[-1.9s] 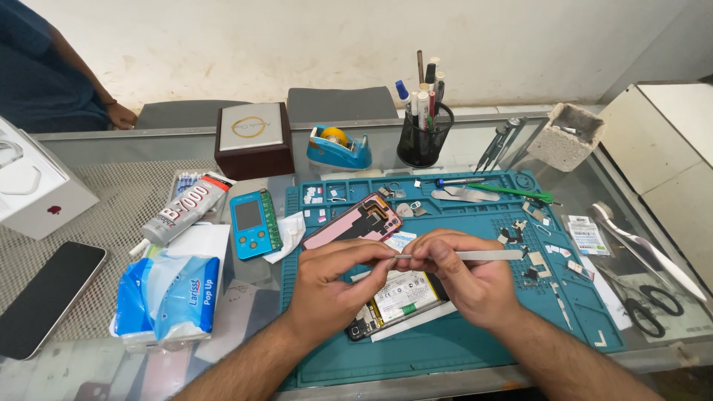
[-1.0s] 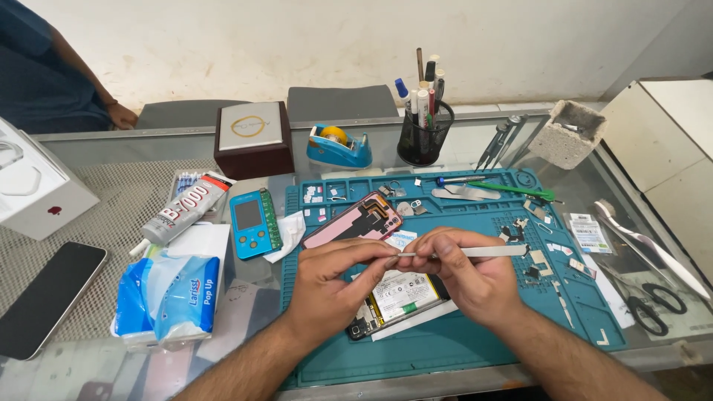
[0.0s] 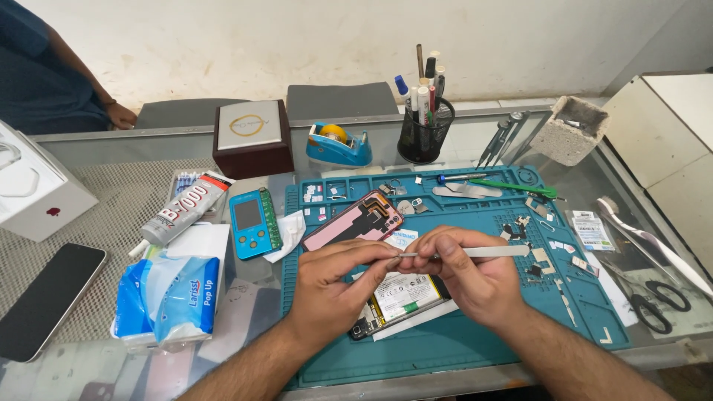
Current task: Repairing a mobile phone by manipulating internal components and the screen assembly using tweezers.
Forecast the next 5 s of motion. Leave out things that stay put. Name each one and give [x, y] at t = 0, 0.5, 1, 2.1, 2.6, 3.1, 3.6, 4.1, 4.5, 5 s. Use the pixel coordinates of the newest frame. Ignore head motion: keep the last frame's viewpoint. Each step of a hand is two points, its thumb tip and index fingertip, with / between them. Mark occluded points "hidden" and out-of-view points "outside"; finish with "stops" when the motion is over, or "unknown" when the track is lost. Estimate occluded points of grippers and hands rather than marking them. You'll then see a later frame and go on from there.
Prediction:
metal tweezers: [477, 252] [472, 254] [466, 261] [481, 251] [476, 250] [474, 247] [473, 245] stops
right hand: [443, 243]/[419, 256] [437, 248]/[415, 259] [433, 255]/[415, 251] [452, 246]/[419, 233] [442, 246]/[413, 258] [443, 244]/[415, 256] stops

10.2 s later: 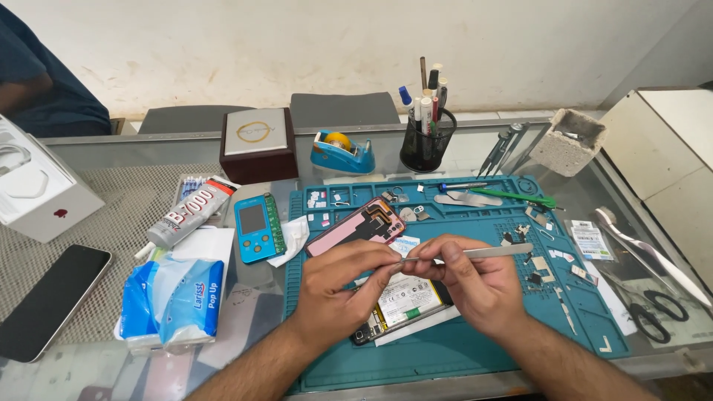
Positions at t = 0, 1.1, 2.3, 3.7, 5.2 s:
metal tweezers: [478, 253] [474, 253] [474, 251] [474, 252] [456, 243]
left hand: [400, 268]/[400, 261] [399, 267]/[400, 259] [397, 264]/[397, 259] [397, 263]/[399, 260] [387, 251]/[389, 222]
right hand: [448, 249]/[420, 258] [442, 251]/[416, 259] [446, 249]/[421, 254] [445, 247]/[418, 257] [412, 238]/[415, 221]

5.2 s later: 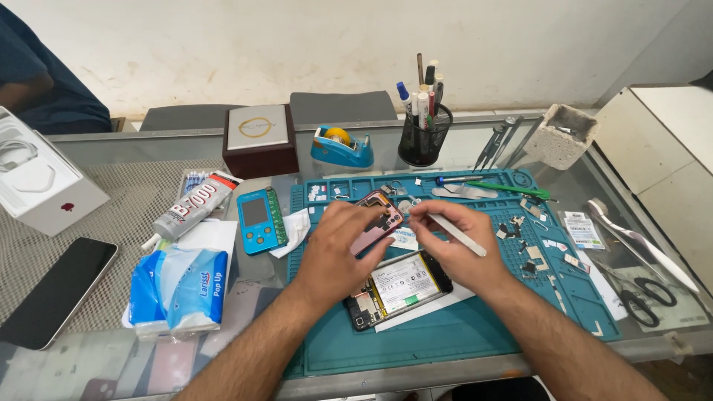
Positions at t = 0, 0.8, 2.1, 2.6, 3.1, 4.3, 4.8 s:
metal tweezers: [453, 231] [452, 223] [509, 220] [471, 232] [468, 221] stops
pink phone back cover: [361, 227] [364, 215] [377, 207] [378, 208] [380, 213] [375, 206] [387, 213]
left hand: [387, 238]/[388, 210] [368, 244]/[349, 192] [363, 222]/[374, 211] [361, 223]/[374, 209] [363, 228]/[376, 216] [340, 212]/[375, 208] [350, 218]/[389, 220]
right hand: [410, 227]/[413, 210] [430, 204]/[429, 195] [486, 203]/[455, 199] [429, 234]/[425, 228] [433, 224]/[423, 224] [439, 217]/[450, 201] [429, 227]/[457, 195]

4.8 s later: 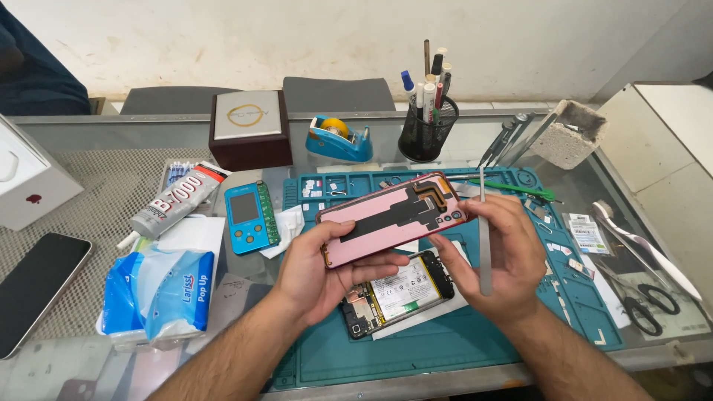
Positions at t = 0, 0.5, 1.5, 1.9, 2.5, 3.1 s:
metal tweezers: [485, 232] [490, 226] [502, 220] [495, 211] [498, 208] [487, 212]
pink phone back cover: [390, 218] [385, 211] [384, 214] [386, 222] [393, 231] [397, 233]
left hand: [349, 222]/[391, 224] [355, 222]/[374, 210] [368, 235]/[373, 218] [367, 236]/[376, 222] [370, 244]/[382, 229] [378, 248]/[388, 235]
right hand: [435, 234]/[469, 202] [444, 231]/[479, 196] [472, 212]/[455, 203] [472, 204]/[457, 202] [466, 203]/[468, 190] [455, 211]/[459, 202]

